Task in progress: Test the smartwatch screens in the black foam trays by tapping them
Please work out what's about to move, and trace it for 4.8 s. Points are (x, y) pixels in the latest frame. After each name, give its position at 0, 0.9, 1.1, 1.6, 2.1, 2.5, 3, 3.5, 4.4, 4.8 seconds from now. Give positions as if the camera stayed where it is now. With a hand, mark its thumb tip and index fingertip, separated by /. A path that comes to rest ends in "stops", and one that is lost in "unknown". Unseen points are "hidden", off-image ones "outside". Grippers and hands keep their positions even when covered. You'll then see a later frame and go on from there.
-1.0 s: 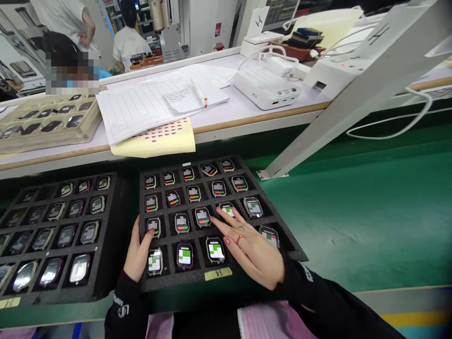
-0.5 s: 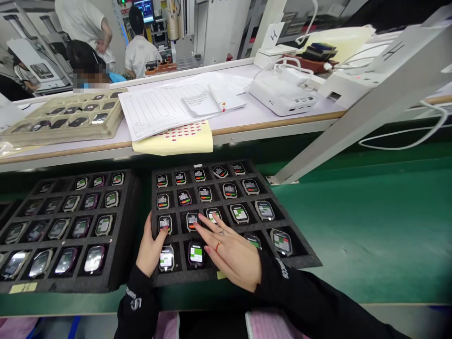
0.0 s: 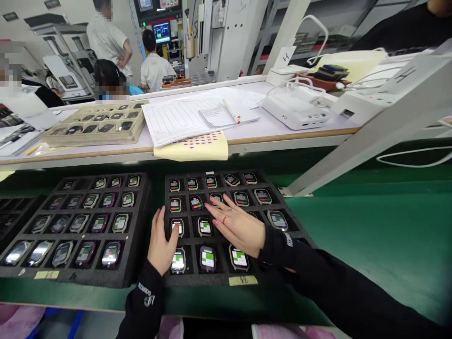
left hand: (175, 223)/(164, 207) (175, 218)/(167, 202) (168, 216)/(162, 205) (166, 218)/(165, 210) (164, 222)/(163, 212) (164, 222)/(163, 213) (164, 222)/(165, 214) stops
right hand: (216, 220)/(203, 206) (229, 214)/(218, 202) (245, 211)/(233, 197) (274, 202)/(270, 180) (273, 191)/(259, 180) (255, 183)/(245, 180) (238, 184)/(228, 183) (216, 188)/(208, 185) (181, 191)/(172, 188) (181, 203)/(171, 200)

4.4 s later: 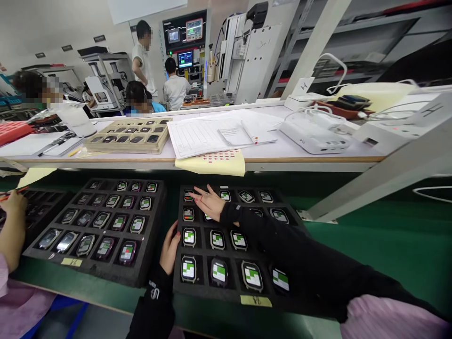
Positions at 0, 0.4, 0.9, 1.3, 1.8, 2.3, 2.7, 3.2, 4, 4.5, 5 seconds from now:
silver square smartwatch: (189, 268) (189, 268) (189, 268) (189, 268) (189, 268) (188, 270) (194, 270) (195, 257) (250, 169) (306, 159) (287, 167)
gold square smartwatch: (316, 281) (316, 281) (316, 281) (316, 281) (316, 281) (322, 284) (304, 256) (262, 234) (285, 149) (325, 141) (317, 146)
left hand: (178, 231)/(179, 221) (178, 231)/(179, 222) (176, 237)/(178, 228) (172, 253)/(176, 254) (197, 252)/(188, 257) (193, 255)/(191, 260) (199, 256)/(204, 261) (206, 239)/(205, 245) (261, 156)/(251, 152) (366, 157)/(315, 131) (317, 157)/(295, 139)
right hand: (195, 201)/(187, 197) (196, 212)/(185, 208) (224, 222)/(210, 220) unknown

